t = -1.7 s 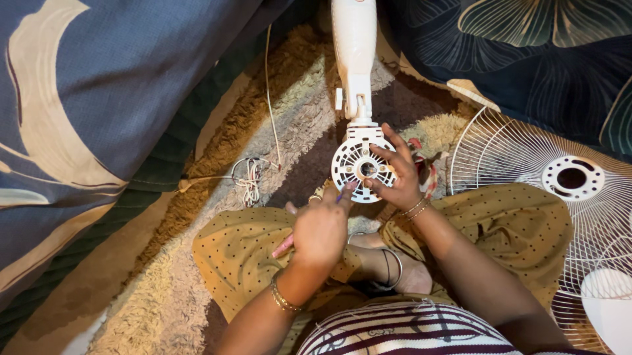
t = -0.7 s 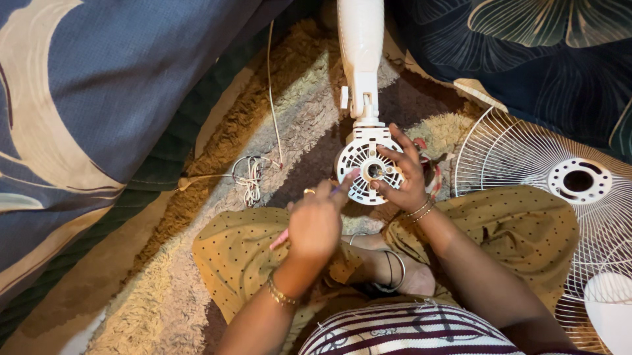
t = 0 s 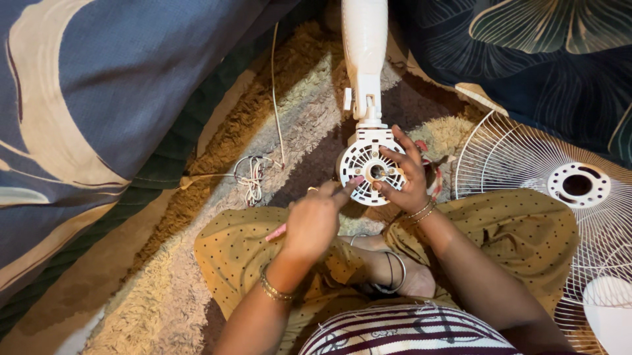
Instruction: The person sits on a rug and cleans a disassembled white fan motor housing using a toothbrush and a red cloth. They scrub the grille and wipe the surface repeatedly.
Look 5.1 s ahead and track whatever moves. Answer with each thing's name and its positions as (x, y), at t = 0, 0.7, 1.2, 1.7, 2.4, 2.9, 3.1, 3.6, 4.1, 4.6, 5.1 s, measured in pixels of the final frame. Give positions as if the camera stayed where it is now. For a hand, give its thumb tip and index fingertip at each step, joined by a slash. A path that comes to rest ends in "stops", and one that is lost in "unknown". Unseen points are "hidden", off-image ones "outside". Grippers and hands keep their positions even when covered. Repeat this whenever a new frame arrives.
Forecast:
pink and purple toothbrush: (315, 208) (328, 220) (314, 196) (337, 213) (319, 199) (348, 194) (365, 190) (405, 164) (411, 165) stops
left hand: (327, 208)/(356, 181) (355, 226)/(372, 213) (322, 194)/(353, 173) (349, 219)/(365, 210) (302, 182)/(323, 187) (340, 192)/(359, 185) (361, 195)/(386, 179) (371, 185)/(332, 138) (371, 179)/(344, 142) (372, 178)/(351, 144) (372, 178)/(351, 144)
right hand: (373, 184)/(382, 150) (373, 183)/(381, 150) (372, 183)/(380, 149) (369, 181)/(378, 146) (384, 178)/(393, 148) (369, 224)/(375, 191) (383, 214)/(382, 193) (423, 176)/(420, 167) (430, 178)/(432, 167) stops

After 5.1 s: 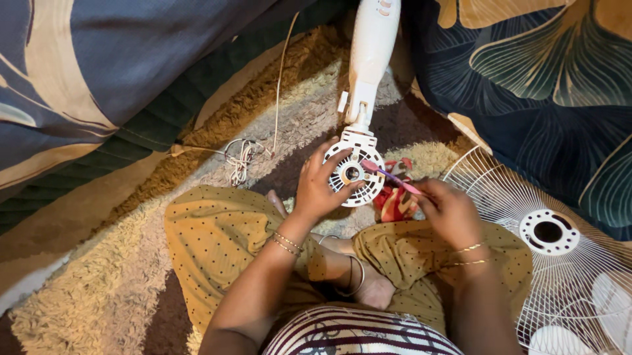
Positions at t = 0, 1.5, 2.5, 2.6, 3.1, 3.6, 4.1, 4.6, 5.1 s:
pink and purple toothbrush: (400, 182) (392, 169) (393, 170) (382, 170) (384, 171) (390, 171) (396, 170) stops
left hand: (362, 185)/(348, 149) (359, 183)/(330, 137) (363, 185)/(324, 134) (363, 184)/(323, 132) (361, 183)/(327, 136) (359, 184)/(346, 151) stops
right hand: (417, 198)/(416, 186) (409, 185)/(407, 176) (407, 184)/(407, 173) (393, 183)/(396, 173) (393, 182)/(396, 173) (400, 184)/(403, 175) (408, 184)/(412, 176) stops

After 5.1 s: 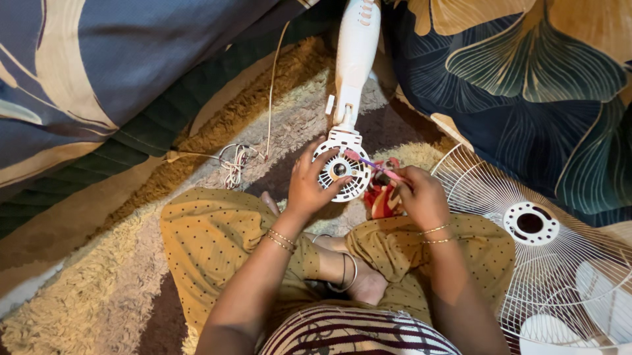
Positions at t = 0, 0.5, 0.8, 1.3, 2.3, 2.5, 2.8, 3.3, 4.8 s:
pink and purple toothbrush: (385, 172) (421, 140) (420, 147) (419, 151) (419, 152) (416, 156) (411, 172) (424, 149) (390, 162)
left hand: (350, 181)/(336, 150) (399, 234)/(374, 196) (413, 222)/(386, 193) (426, 240)/(404, 204) (438, 277)/(434, 246) (409, 260)/(410, 234) (324, 157)/(326, 135) (336, 161)/(321, 133) (341, 161)/(337, 140)
right hand: (399, 182)/(399, 174) (416, 156)/(418, 152) (416, 162)/(419, 156) (415, 163)/(420, 156) (418, 166)/(416, 161) (412, 177)/(423, 156) (433, 181)/(407, 160) (437, 143)/(425, 143) (388, 159)/(386, 161)

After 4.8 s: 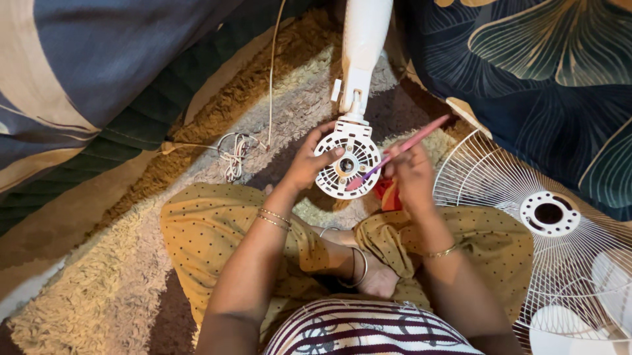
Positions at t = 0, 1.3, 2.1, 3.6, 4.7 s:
pink and purple toothbrush: (397, 152) (408, 151) (406, 153) (386, 155) (377, 161)
left hand: (342, 151)/(337, 126) (346, 151)/(340, 126) (343, 152)/(332, 119) (328, 140)/(323, 114) (328, 139)/(335, 121)
right hand: (394, 149)/(392, 151) (404, 149)/(405, 149) (404, 146)/(403, 151) (384, 151)/(382, 157) (373, 159)/(370, 159)

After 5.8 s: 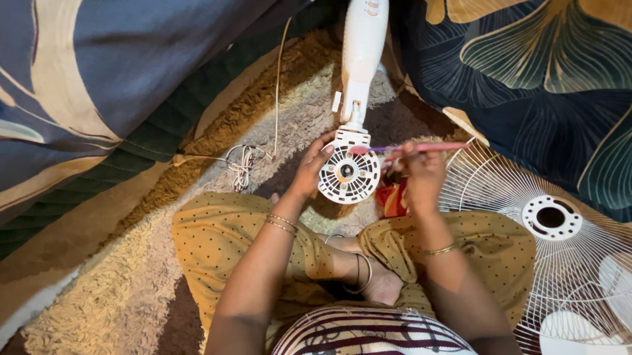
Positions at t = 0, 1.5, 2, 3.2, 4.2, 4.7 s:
pink and purple toothbrush: (407, 148) (390, 149) (415, 141) (422, 143) (415, 149) (411, 148)
left hand: (331, 147)/(337, 134) (328, 146)/(334, 127) (330, 154)/(319, 120) (332, 153)/(328, 124) stops
right hand: (407, 143)/(404, 148) (388, 144)/(394, 135) (417, 136)/(431, 121) (424, 138)/(426, 133) (415, 145)/(416, 145) (411, 144)/(413, 144)

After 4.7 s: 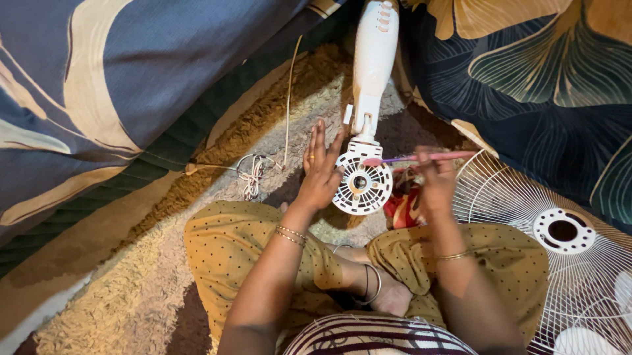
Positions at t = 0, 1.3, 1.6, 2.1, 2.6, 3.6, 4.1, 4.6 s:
right hand: (419, 154)/(421, 153) (433, 153)/(434, 155) (421, 154)/(425, 159) (425, 154)/(427, 156) (414, 158)/(415, 156) (429, 153)/(433, 158) (423, 152)/(425, 156) (423, 155)/(425, 157)

